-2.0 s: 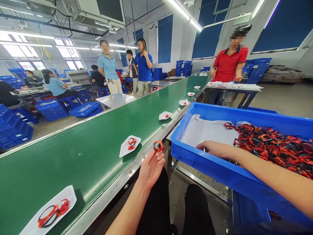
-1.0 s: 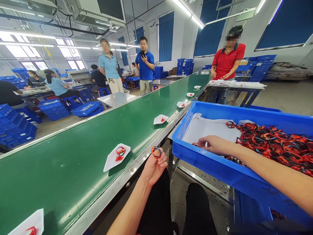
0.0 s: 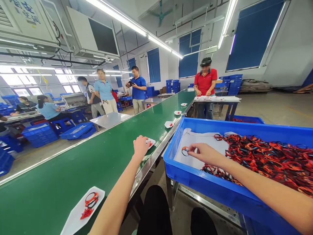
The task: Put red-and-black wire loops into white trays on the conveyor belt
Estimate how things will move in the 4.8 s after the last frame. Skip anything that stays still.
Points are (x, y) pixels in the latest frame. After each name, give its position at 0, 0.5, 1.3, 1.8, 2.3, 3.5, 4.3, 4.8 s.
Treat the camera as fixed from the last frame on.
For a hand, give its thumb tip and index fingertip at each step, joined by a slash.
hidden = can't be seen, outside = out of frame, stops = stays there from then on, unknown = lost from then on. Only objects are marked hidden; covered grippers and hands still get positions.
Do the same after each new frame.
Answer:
red-and-black wire loop: (148, 142) (134, 160) stops
red-and-black wire loop: (186, 151) (183, 150) (173, 144) (153, 162) (146, 175) (153, 141) (145, 153) (145, 153)
red-and-black wire loop: hidden hidden hidden hidden (202, 164) (192, 144) (175, 150) (150, 172)
left hand: (150, 141)/(150, 141) (184, 152)/(189, 148) (175, 145)/(176, 149) (152, 167)/(154, 169) (147, 173)/(150, 171) (152, 141)/(153, 142) (173, 148)/(173, 146) (151, 166)/(153, 167)
right hand: (187, 152)/(189, 154) (186, 152)/(186, 152) (189, 141)/(188, 137) (202, 167)/(200, 165) (202, 169)/(199, 168) (191, 147)/(188, 141) (191, 138)/(189, 133) (201, 168)/(199, 165)

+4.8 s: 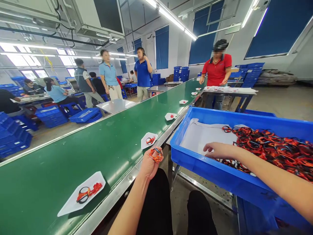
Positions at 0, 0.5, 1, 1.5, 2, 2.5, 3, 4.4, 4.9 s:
red-and-black wire loop: (157, 155) (155, 157) (152, 152) (151, 153) (149, 151) (149, 146) (150, 146) (158, 177) (159, 181)
left hand: (159, 149)/(161, 151) (156, 151)/(158, 152) (153, 151)/(153, 154) (152, 152)/(151, 153) (153, 151)/(153, 152) (151, 149)/(152, 149) (153, 148)/(153, 149) (159, 174)/(162, 180) (158, 177)/(161, 185)
right hand: (207, 156)/(204, 153) (206, 153)/(201, 150) (204, 148)/(200, 147) (204, 148)/(199, 147) (204, 147)/(199, 147) (204, 147)/(199, 147) (201, 143)/(198, 141) (160, 184)/(157, 183) (158, 181)/(161, 191)

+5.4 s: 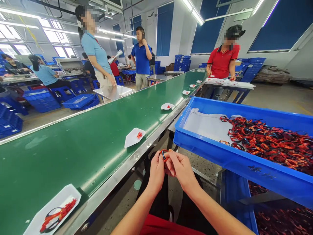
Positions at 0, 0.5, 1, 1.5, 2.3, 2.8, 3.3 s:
right hand: (168, 151)/(164, 161) (168, 154)/(164, 165) (165, 162)/(162, 162) (165, 163)/(163, 163) unknown

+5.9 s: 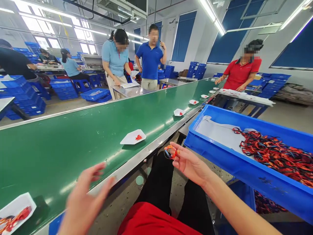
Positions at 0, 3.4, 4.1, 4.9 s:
red-and-black wire loop: (170, 152) (31, 202) stops
red-and-black wire loop: hidden (197, 129) (162, 162) (148, 158)
red-and-black wire loop: hidden (202, 126) (168, 157) (174, 163)
red-and-black wire loop: hidden (208, 149) (174, 179) (177, 187)
right hand: (177, 152)/(172, 143) (199, 127)/(200, 133) (168, 156)/(165, 157) (172, 163)/(170, 166)

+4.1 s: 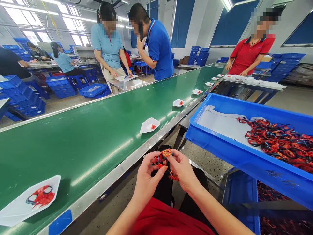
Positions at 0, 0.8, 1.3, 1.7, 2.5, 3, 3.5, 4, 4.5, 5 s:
red-and-black wire loop: (158, 161) (144, 157) (142, 154) (128, 142) (71, 190) stops
red-and-black wire loop: (167, 153) (173, 160) (171, 162) (172, 160) (157, 160) (158, 159) (148, 153) (146, 150) stops
red-and-black wire loop: (174, 176) (177, 184) (176, 186) (176, 184) (179, 189) (180, 191) (180, 195) (180, 196) stops
left hand: (165, 166)/(161, 154) (142, 153)/(147, 155) (139, 150)/(140, 148) (134, 140)/(130, 133) (159, 166)/(156, 155) (161, 168)/(157, 159) (142, 151)/(150, 152) (143, 150)/(152, 152) (143, 149)/(151, 150) (144, 151)/(151, 149)
right hand: (166, 152)/(164, 154) (171, 160)/(170, 162) (170, 162)/(168, 164) (170, 161)/(167, 162) (170, 164)/(164, 167) (170, 167)/(166, 171) (170, 170)/(166, 174) (170, 171)/(166, 175) stops

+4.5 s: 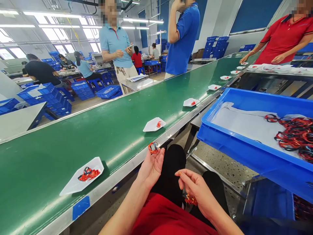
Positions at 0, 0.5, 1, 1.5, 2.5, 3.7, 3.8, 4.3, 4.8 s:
red-and-black wire loop: (154, 148) (154, 149) (141, 130) (102, 163) (102, 163) (102, 163) (102, 163) hidden hidden
red-and-black wire loop: (190, 199) (191, 200) (193, 194) (196, 175) (189, 166) (169, 128) (165, 123) (158, 124) (153, 126)
bunch of red-and-black wire loops: hidden hidden hidden hidden hidden hidden hidden (299, 135) (266, 133)
left hand: (151, 147)/(159, 148) (152, 149)/(159, 148) (144, 132)/(139, 129) (193, 184)/(189, 159) (183, 166)/(186, 167) (166, 131)/(166, 129) (162, 126)/(162, 125) (159, 124)/(157, 126) (157, 126)/(156, 126)
right hand: (179, 171)/(175, 175) (180, 172)/(176, 176) (185, 168)/(180, 171) (196, 152)/(192, 153) (200, 155)/(198, 153) (220, 170)/(212, 167) (228, 174)/(219, 173) (296, 131)/(293, 123) (260, 136)/(255, 131)

